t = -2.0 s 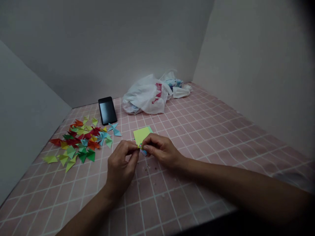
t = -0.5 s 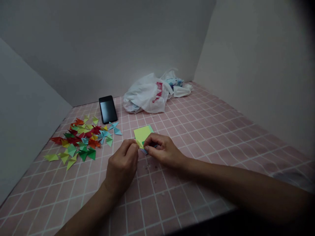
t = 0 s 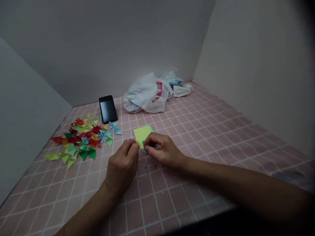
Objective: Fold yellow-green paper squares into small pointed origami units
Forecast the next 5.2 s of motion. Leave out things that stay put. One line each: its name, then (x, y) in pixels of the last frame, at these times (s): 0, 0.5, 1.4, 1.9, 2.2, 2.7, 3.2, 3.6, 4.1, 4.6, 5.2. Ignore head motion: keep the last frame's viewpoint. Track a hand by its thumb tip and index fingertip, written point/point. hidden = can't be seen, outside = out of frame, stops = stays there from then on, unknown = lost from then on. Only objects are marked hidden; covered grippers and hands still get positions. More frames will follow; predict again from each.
yellow-green folded origami piece: (140, 144) (140, 142) (141, 144) (139, 146) (139, 145) (136, 146) (137, 147) (139, 150) (139, 150) (139, 151) (141, 153)
left hand: (136, 148)/(140, 152) (134, 145)/(137, 146) (137, 145)/(134, 145) (136, 142)/(132, 141) (136, 144)/(133, 142) (135, 142)/(131, 142) (137, 140)/(136, 144) (139, 142)/(137, 145) (139, 142)/(138, 146) (139, 142)/(138, 147) (141, 144)/(139, 148)
right hand: (147, 148)/(147, 151) (148, 142)/(149, 144) (147, 147)/(145, 144) (138, 141)/(143, 143) (138, 144)/(143, 144) (133, 142)/(139, 147) (135, 141)/(140, 144) (135, 145)/(142, 145) (136, 148)/(143, 147) (138, 144)/(142, 147) (140, 146)/(145, 149)

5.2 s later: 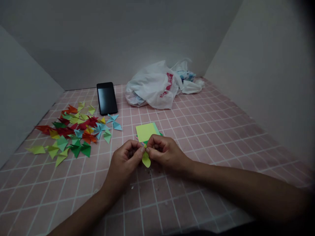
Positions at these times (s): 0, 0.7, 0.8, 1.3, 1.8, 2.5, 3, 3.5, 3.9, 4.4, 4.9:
yellow-green folded origami piece: (146, 158) (145, 162) (145, 163) (142, 154) (145, 157) (145, 158) (143, 146) (143, 144) (147, 146) (146, 154) (147, 152)
left hand: (147, 147)/(143, 151) (148, 151)/(145, 153) (148, 152)/(145, 154) (144, 145)/(142, 148) (146, 147)/(143, 148) (147, 149)/(142, 148) (141, 144)/(137, 145) (143, 148)/(137, 153) (148, 151)/(143, 152) (145, 145)/(145, 146) (146, 147)/(146, 146)
right hand: (145, 149)/(150, 153) (144, 149)/(150, 154) (146, 149)/(150, 155) (145, 145)/(149, 150) (145, 150)/(150, 152) (146, 148)/(149, 153) (146, 141)/(148, 143) (144, 147)/(150, 152) (149, 143)/(153, 149) (148, 147)/(153, 152) (148, 146)/(152, 151)

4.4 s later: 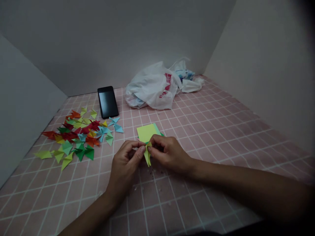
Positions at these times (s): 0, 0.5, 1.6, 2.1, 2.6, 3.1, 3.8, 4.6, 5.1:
right hand: (148, 147)/(154, 153) (148, 147)/(153, 152) (144, 145)/(148, 148) (143, 147)/(147, 147) (143, 151)/(147, 148) (143, 153)/(148, 149) (142, 152)/(148, 149) (144, 146)/(148, 150) (145, 146)/(149, 151)

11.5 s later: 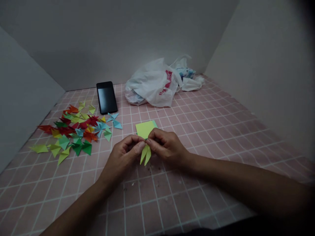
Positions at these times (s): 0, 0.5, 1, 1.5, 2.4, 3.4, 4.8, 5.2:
yellow-green folded origami piece: (146, 153) (146, 145) (145, 152) (143, 149) (144, 150) (135, 143) (138, 144) (140, 144)
left hand: (146, 143)/(146, 144) (143, 146)/(141, 141) (145, 144)/(145, 144) (144, 143)/(142, 146) (144, 143)/(142, 146) (137, 140)/(132, 144) (142, 142)/(138, 148) (142, 142)/(139, 142)
right hand: (146, 141)/(152, 146) (150, 138)/(154, 143) (147, 141)/(152, 147) (144, 143)/(146, 146) (144, 144)/(147, 145) (140, 157)/(145, 150) (147, 147)/(145, 152) (151, 144)/(148, 150)

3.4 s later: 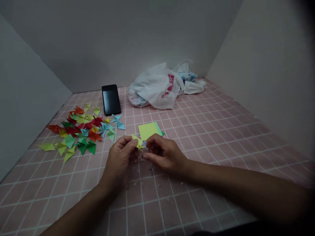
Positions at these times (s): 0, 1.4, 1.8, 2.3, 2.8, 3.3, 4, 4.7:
yellow-green folded origami piece: (138, 143) (141, 144) (143, 144) (147, 143) (147, 144) (148, 147) (147, 149) (145, 146)
left hand: (140, 140)/(135, 144) (145, 142)/(141, 148) (145, 142)/(142, 142) (141, 145)/(144, 145) (140, 147)/(147, 146) (143, 143)/(144, 148) (143, 143)/(143, 146) (145, 142)/(144, 143)
right hand: (143, 156)/(148, 150) (150, 148)/(148, 152) (154, 144)/(151, 150) (150, 142)/(152, 138) (151, 141)/(150, 144) (149, 143)/(151, 147) (149, 143)/(152, 146) (146, 143)/(150, 142)

